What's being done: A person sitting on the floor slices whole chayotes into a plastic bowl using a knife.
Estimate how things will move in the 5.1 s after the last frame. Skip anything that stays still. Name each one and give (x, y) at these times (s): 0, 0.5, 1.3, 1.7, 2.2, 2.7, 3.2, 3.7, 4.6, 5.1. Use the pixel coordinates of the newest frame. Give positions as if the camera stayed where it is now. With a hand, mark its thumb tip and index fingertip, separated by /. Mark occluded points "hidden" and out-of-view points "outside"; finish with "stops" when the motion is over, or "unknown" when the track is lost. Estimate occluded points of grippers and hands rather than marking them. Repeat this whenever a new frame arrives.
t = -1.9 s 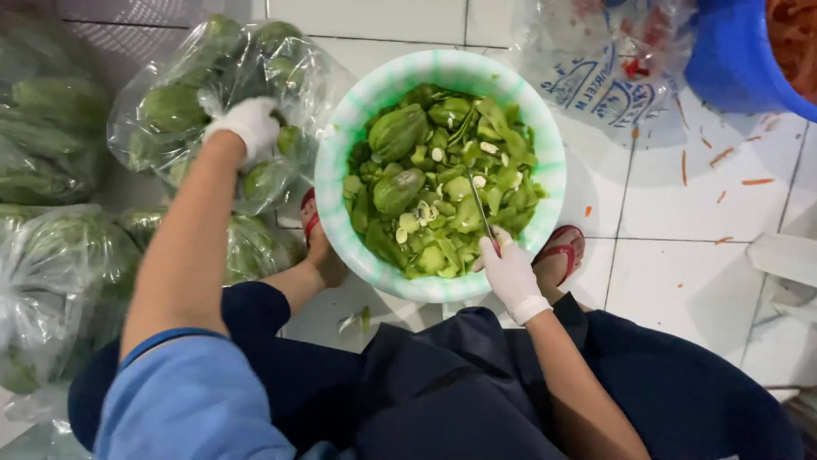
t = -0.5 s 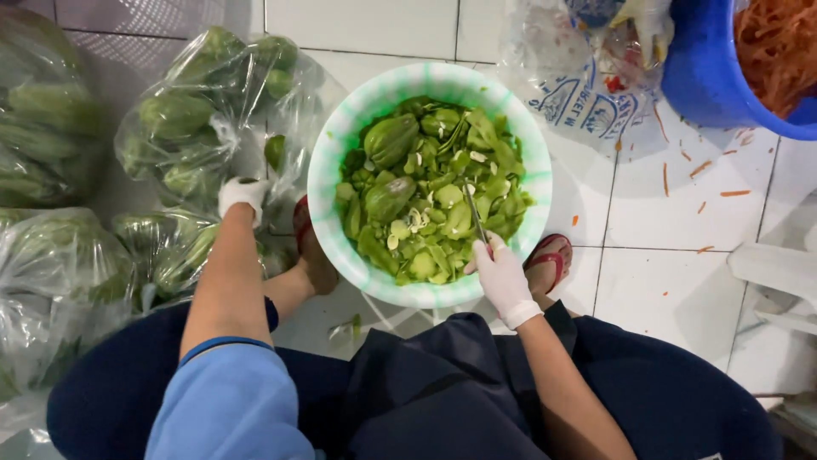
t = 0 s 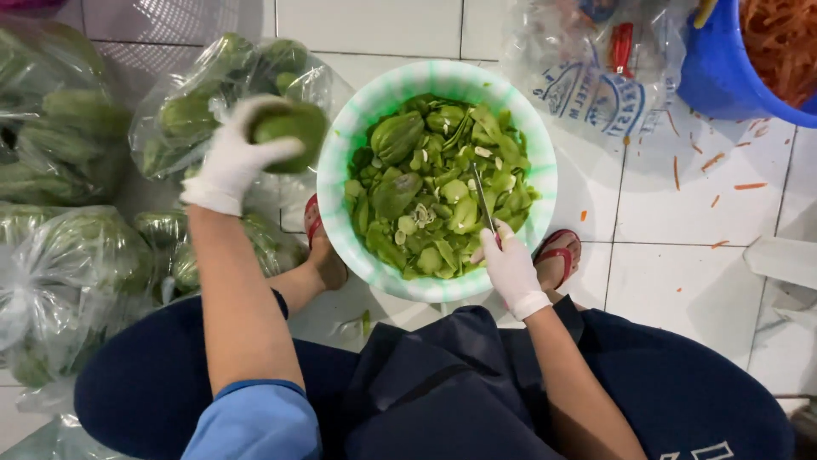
knife with pink handle: (488, 215) (483, 212) (491, 220) (488, 214) (495, 222) (519, 225) (517, 235) (464, 246) (437, 244) (448, 223)
oval green chayote: (396, 193) (396, 193) (396, 193) (396, 193) (396, 193) (396, 193) (405, 197) (433, 222) (421, 217) (413, 222)
large ridged green chayote: (288, 135) (370, 183) stops
small green chayote: hidden hidden hidden hidden (262, 156) (384, 152) (433, 166) stops
left hand: (306, 151)/(289, 107) (274, 152)/(272, 144) (278, 139)/(277, 134) (318, 176)/(315, 150) (290, 180)/(265, 149) (429, 218)/(405, 207) (420, 200)/(367, 205) (443, 245)/(421, 208) (424, 246)/(402, 210) (422, 245)/(398, 209)
right hand: (482, 230)/(490, 224) (480, 230)/(490, 224) (485, 231)/(495, 222) (481, 227)/(493, 219) (487, 231)/(495, 220) (511, 237)/(526, 219) (507, 245)/(521, 229) (470, 273)/(473, 256) (462, 272)/(460, 266) (451, 232)/(462, 239)

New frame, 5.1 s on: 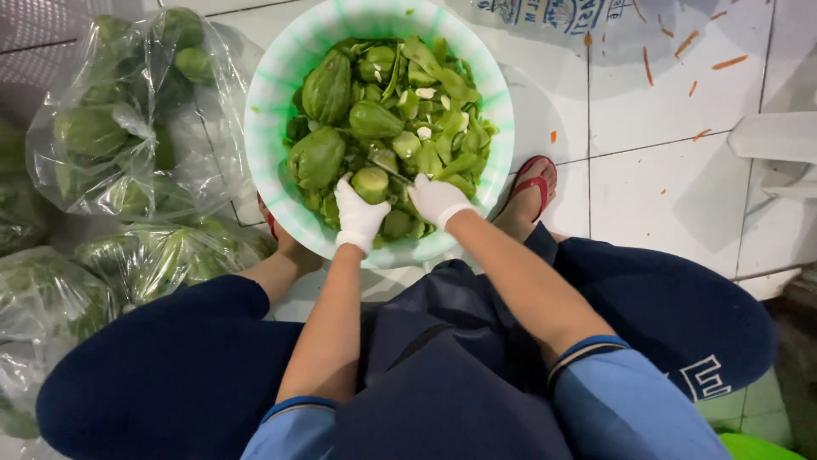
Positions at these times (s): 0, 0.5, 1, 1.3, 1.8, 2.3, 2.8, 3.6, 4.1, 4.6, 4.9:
knife with pink handle: (403, 180) (406, 208) (384, 203) (389, 194) (439, 178) (446, 188) (436, 183) (366, 266) (370, 263) (370, 234) (371, 235)
oval green chayote: (370, 185) (367, 186) (368, 178) (366, 179) (378, 199) (426, 240) (394, 225) (366, 236) (365, 225) (374, 218) (383, 222)
left hand: (384, 208)/(349, 175) (378, 214)/(346, 177) (379, 213)/(344, 185) (376, 211)/(342, 183) (386, 231)/(366, 180) (418, 281)/(407, 176) (405, 245)/(373, 185) (312, 221)/(375, 185) (323, 206)/(375, 186) (353, 189)/(385, 192) (380, 206)/(398, 205)
right hand: (408, 189)/(423, 192) (402, 211)/(423, 214) (399, 220)/(411, 221) (398, 201)/(404, 190) (453, 180)/(462, 188) (441, 225)/(442, 203) (436, 215)/(443, 172) (393, 284)/(390, 232) (399, 280)/(397, 217) (398, 259)/(395, 208) (396, 261)/(396, 199)

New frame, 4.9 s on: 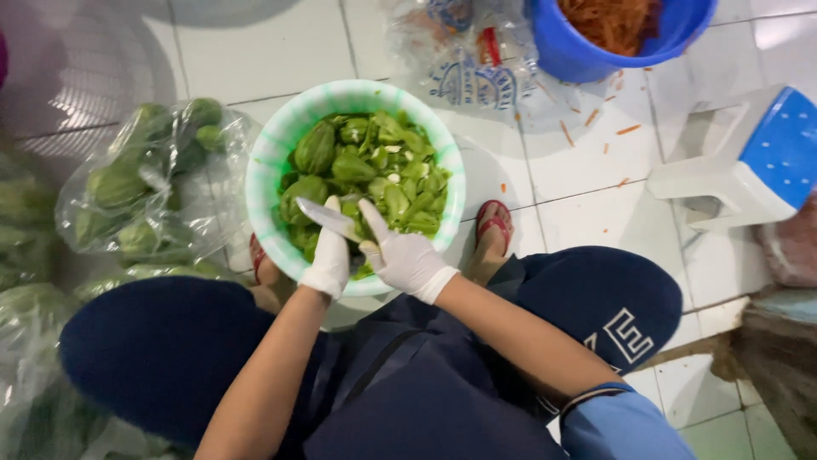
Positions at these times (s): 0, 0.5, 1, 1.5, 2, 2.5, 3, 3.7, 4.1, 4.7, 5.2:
knife with pink handle: (345, 227) (339, 227) (343, 222) (338, 213) (342, 213) (335, 214) (328, 224) (347, 203) (343, 232) (348, 216) (341, 236)
oval green chayote: (354, 215) (351, 224) (359, 223) (357, 219) (358, 225) (347, 220) (347, 224) (338, 230) (341, 224) (355, 234) (351, 236)
left hand: (350, 198)/(366, 207) (351, 185)/(368, 192) (360, 192)/(376, 195) (342, 185)/(355, 186) (334, 184)/(346, 187) (336, 181)/(345, 184) (320, 205)/(327, 197) (312, 201)/(323, 210) (325, 207)/(336, 216) (337, 218)/(344, 219) (333, 215)/(348, 212)
right hand: (365, 246)/(364, 201) (367, 247)/(367, 202) (365, 246)/(368, 202) (363, 241)/(367, 196) (365, 242)/(370, 199) (365, 245)/(363, 197) (362, 256)/(357, 205) (373, 226)/(379, 192) (362, 249)/(358, 207) (364, 237)/(368, 211) (359, 255)/(360, 209)

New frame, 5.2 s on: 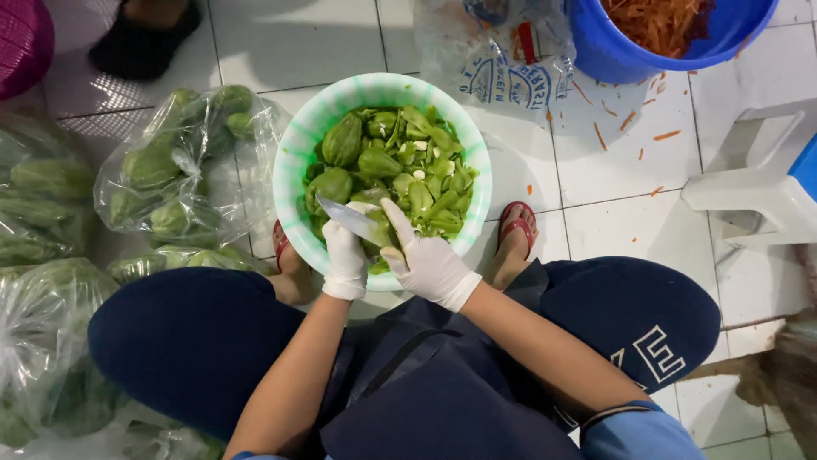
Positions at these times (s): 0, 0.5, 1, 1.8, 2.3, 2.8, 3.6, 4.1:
knife with pink handle: (365, 229) (363, 224) (411, 186) (379, 215) (372, 213) (380, 212) (383, 204) (421, 184)
oval green chayote: (374, 229) (372, 229) (373, 225) (376, 202) (374, 203) (382, 213) (380, 223) (387, 226)
left hand: (358, 206)/(372, 205) (364, 205)/(379, 211) (358, 200)/(376, 207) (350, 183)/(368, 189) (350, 187)/(363, 181) (364, 185)/(377, 191) (381, 205)/(382, 197) (386, 213)/(384, 211)
right hand: (382, 249)/(386, 202) (390, 247)/(390, 208) (426, 201)/(411, 204) (400, 239)/(401, 186) (397, 238)/(385, 198) (400, 235)/(398, 186) (396, 229)/(398, 199) (433, 182)/(441, 183)

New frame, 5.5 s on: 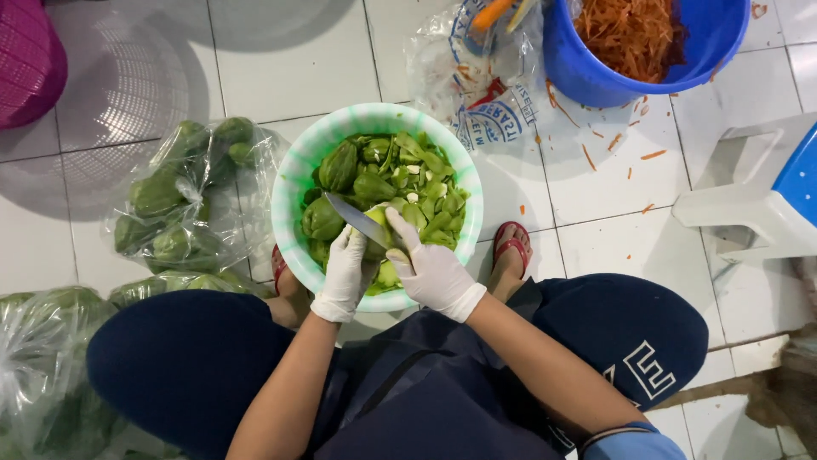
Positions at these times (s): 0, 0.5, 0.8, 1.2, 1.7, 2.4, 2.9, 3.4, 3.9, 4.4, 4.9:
knife with pink handle: (373, 230) (375, 222) (378, 221) (403, 211) (370, 234) (369, 226) (367, 233) (369, 225) (374, 226) (402, 208) (373, 230)
oval green chayote: (377, 229) (370, 231) (370, 238) (380, 244) (366, 222) (366, 225) (357, 223) (360, 230) (366, 235) (376, 233) (369, 220)
left hand: (366, 216)/(373, 211) (366, 222)/(363, 214) (374, 229)/(366, 216) (388, 241)/(379, 222) (358, 210)/(359, 213) (379, 223)/(365, 205) (367, 224)/(354, 208) (380, 235)/(359, 208) (387, 245)/(367, 207) (391, 246)/(372, 215) (373, 227)/(360, 214)
right hand: (390, 253)/(389, 209) (387, 247)/(392, 200) (391, 246)/(396, 207) (400, 217)/(413, 206) (384, 257)/(395, 204) (386, 252)/(384, 211) (385, 256)/(379, 210) (384, 246)/(382, 208) (387, 248)/(387, 208) (405, 216)/(407, 211) (386, 249)/(392, 201)

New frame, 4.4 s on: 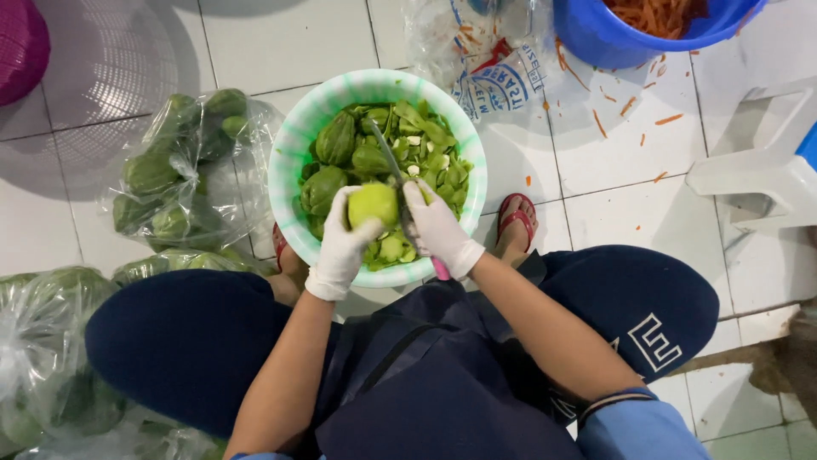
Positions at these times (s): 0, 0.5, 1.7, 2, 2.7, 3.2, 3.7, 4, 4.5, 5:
knife with pink handle: (400, 180) (368, 204) (395, 179) (365, 206) (366, 197) (400, 192) (363, 208) (359, 214) (356, 217) (353, 225)
oval green chayote: (373, 207) (365, 193) (365, 202) (361, 194) (365, 205) (370, 212) (363, 198) (364, 200) (362, 205) (360, 215)
left hand: (388, 221)/(368, 189) (369, 201)/(356, 187) (363, 214)/(349, 180) (358, 194)/(348, 182) (378, 210)/(359, 183) (377, 220)/(362, 190) (351, 193)/(353, 176) (346, 183)/(364, 179) (345, 185)/(360, 181) (352, 192)/(360, 189)
right hand: (402, 189)/(405, 183) (382, 224)/(387, 173) (405, 189)/(406, 181) (377, 227)/(385, 173) (379, 219)/(388, 186) (392, 199)/(391, 189) (379, 225)/(381, 174) (375, 233)/(379, 177) (374, 237)/(377, 180) (367, 244)/(375, 193)

